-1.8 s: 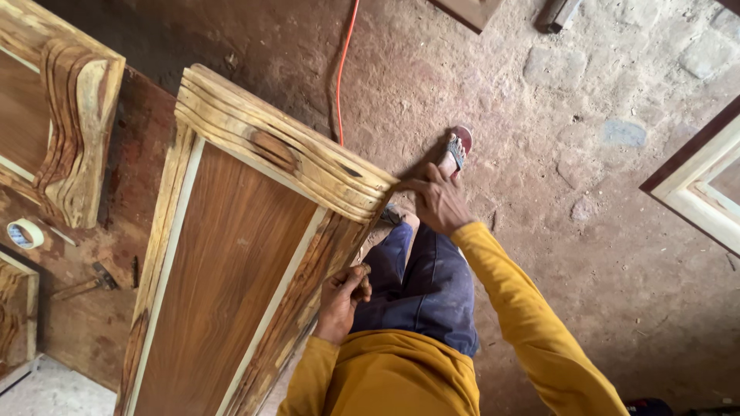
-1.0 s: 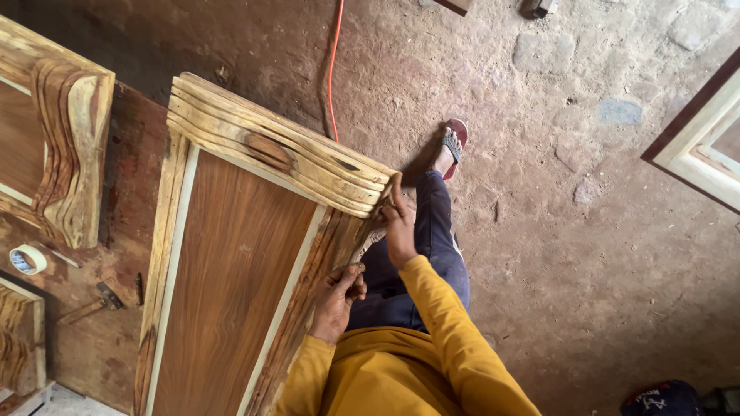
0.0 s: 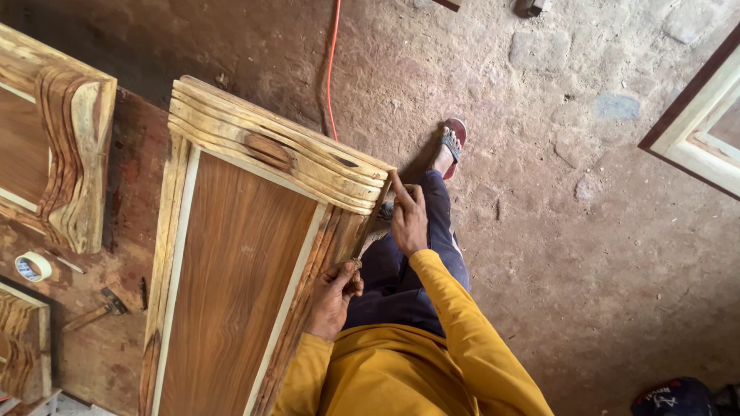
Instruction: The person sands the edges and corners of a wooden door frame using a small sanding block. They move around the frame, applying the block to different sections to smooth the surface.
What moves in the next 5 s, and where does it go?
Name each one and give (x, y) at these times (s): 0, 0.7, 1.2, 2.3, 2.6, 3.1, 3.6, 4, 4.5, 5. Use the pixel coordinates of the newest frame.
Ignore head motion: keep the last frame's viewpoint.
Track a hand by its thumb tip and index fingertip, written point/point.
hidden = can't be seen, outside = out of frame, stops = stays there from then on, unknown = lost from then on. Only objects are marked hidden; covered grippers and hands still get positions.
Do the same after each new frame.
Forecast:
small brown sanding block: (355, 263) (347, 271) (346, 273) (342, 302) (344, 298) (341, 299) (338, 297) (346, 291) stops
left hand: (350, 265)/(357, 267) (341, 268)/(349, 270) (338, 271)/(348, 271) (335, 304)/(343, 304) (336, 300)/(344, 303) (333, 301)/(340, 307) (330, 298)/(338, 304) (340, 291)/(347, 294) stops
right hand: (401, 202)/(395, 172) (411, 174)/(381, 166) (409, 217)/(399, 189) (410, 214)/(398, 188) (404, 200)/(386, 178) (406, 199)/(392, 177) (390, 206)/(388, 179) (388, 228)/(382, 202) (375, 232)/(380, 197) (382, 230)/(378, 199)

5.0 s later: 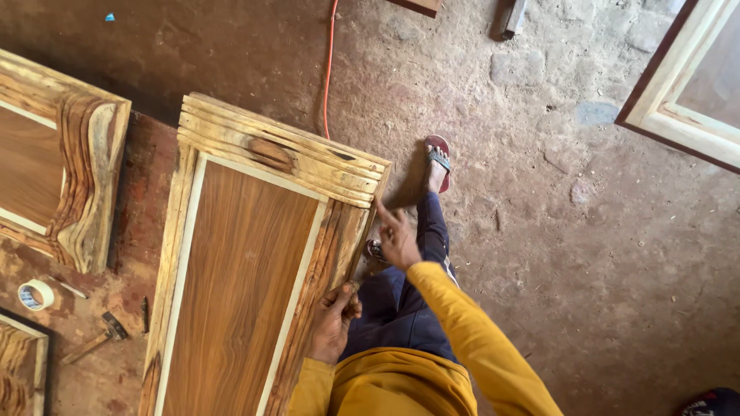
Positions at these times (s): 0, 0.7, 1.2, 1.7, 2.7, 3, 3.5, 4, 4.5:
small brown sanding block: (351, 285) (351, 281) (345, 283) (344, 288) (360, 287) (360, 297) (324, 317) (316, 325) (338, 348)
left hand: (347, 284)/(353, 289) (347, 278)/(358, 280) (339, 283)/(349, 285) (339, 290)/(349, 292) (351, 290)/(362, 284) (355, 299)/(363, 288) (315, 321)/(328, 308) (308, 332)/(314, 317) (338, 359)/(338, 339)
right hand: (382, 227)/(376, 196) (354, 288)/(344, 273) (390, 214)/(386, 200) (398, 225)/(383, 200) (363, 299)/(352, 283) (350, 318)/(328, 310) (316, 343)/(304, 339) (322, 316)/(310, 323) (341, 330)/(334, 333)

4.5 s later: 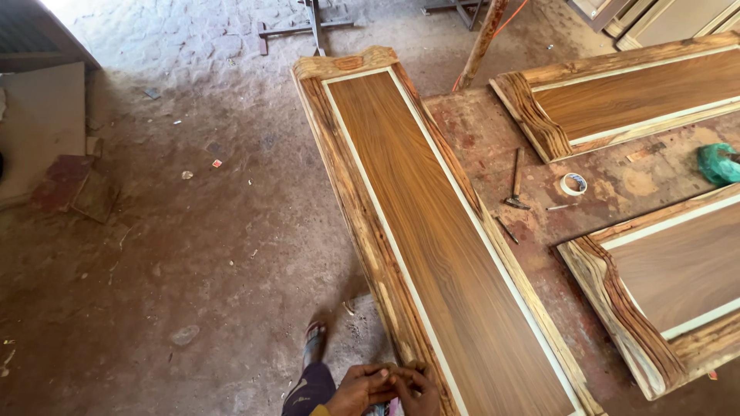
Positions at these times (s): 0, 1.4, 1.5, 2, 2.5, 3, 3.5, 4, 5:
small brown sanding block: (390, 372) (283, 257) (277, 245) (274, 151) (293, 87) (296, 48) (297, 50) (302, 58) (304, 53)
left hand: (386, 369)/(393, 374) (277, 257)/(286, 263) (273, 246)/(281, 253) (272, 149)/(276, 158) (292, 84)/(295, 92) (295, 44)/(294, 53) (297, 47)/(296, 56) (302, 54)/(301, 64) (306, 49)/(304, 59)
right hand: (394, 377)/(395, 367) (279, 255)/(281, 247) (272, 241)/(273, 233) (270, 135)/(268, 127) (292, 74)/(293, 70) (308, 50)/(311, 48) (389, 77)/(392, 78) (391, 69)/(401, 67) (389, 79)/(397, 78)

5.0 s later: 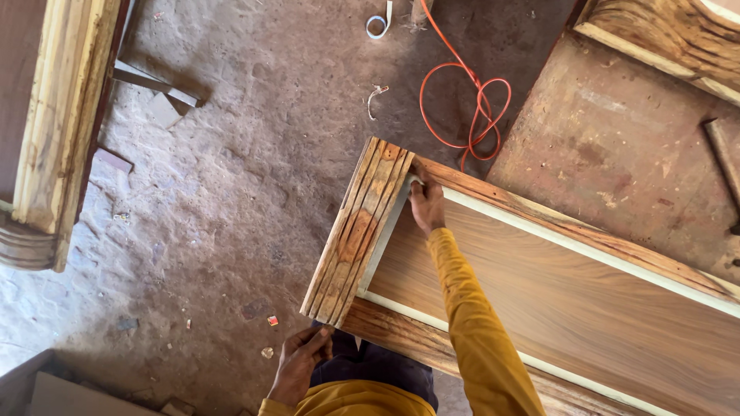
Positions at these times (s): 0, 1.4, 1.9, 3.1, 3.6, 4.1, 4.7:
small brown sanding block: (326, 330) (355, 264) (355, 252) (316, 227) (358, 194) (338, 212) (361, 208)
left hand: (325, 329)/(334, 333) (347, 265)/(362, 262) (351, 253)/(358, 253) (315, 226)/(322, 232) (354, 182)/(361, 195) (333, 203)/(343, 212) (359, 217)/(362, 211)
right hand: (416, 185)/(416, 163) (387, 268)/(384, 250) (362, 261)/(367, 252) (419, 182)/(426, 181) (427, 208)/(428, 200) (413, 184)/(418, 182) (375, 222)/(384, 214)

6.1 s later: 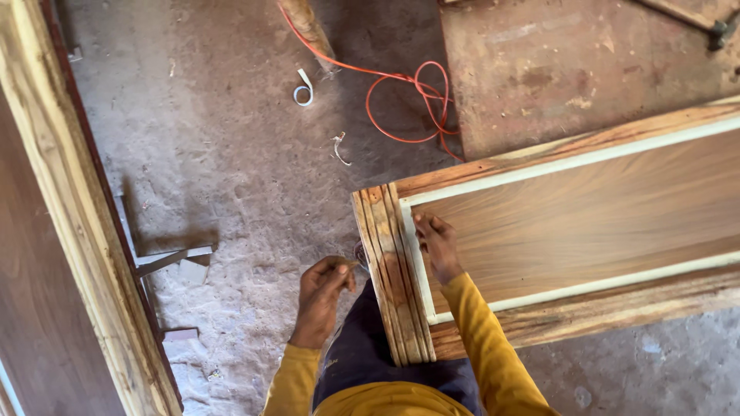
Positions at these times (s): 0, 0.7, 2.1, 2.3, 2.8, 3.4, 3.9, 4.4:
small brown sanding block: (342, 265) (351, 285) (366, 284) (368, 282) (365, 287) (364, 286) (361, 283) (367, 283)
left hand: (345, 267)/(352, 266) (355, 286)/(359, 287) (369, 285)/(374, 287) stops
right hand: (419, 219)/(417, 222) (412, 225)/(403, 204) (401, 210)/(403, 205) (416, 218)/(408, 195) (415, 216)/(401, 201) (400, 238)/(403, 209) (399, 212)/(403, 216) (401, 225)/(399, 221)

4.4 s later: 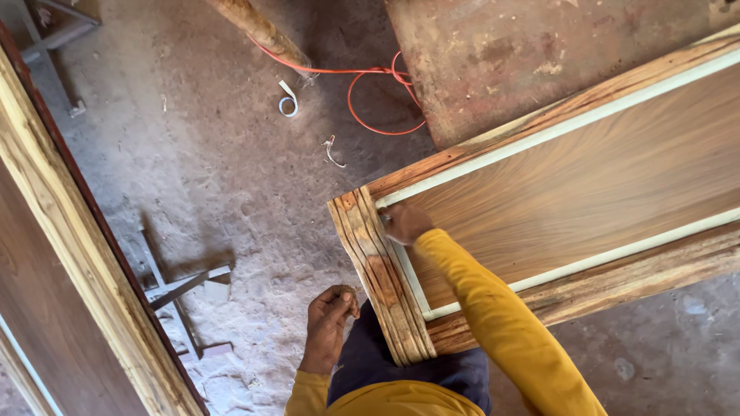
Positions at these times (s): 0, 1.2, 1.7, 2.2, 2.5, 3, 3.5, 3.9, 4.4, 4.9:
small brown sanding block: (346, 292) (341, 306) (336, 312) (337, 319) (350, 318) (370, 319) (398, 366) outside outside outside
left hand: (348, 294)/(353, 295) (344, 306)/(350, 306) (338, 313)/(344, 312) (338, 319)/(343, 315) (351, 319)/(356, 317) (360, 321)/(378, 318) (370, 367)/(403, 360) outside outside outside
right hand: (386, 225)/(385, 220) (389, 226)/(377, 201) (386, 222)/(378, 198) (410, 200)/(403, 177) (408, 229)/(397, 213) (424, 295)/(416, 279) (428, 367)/(424, 339) outside outside/(567, 412) outside

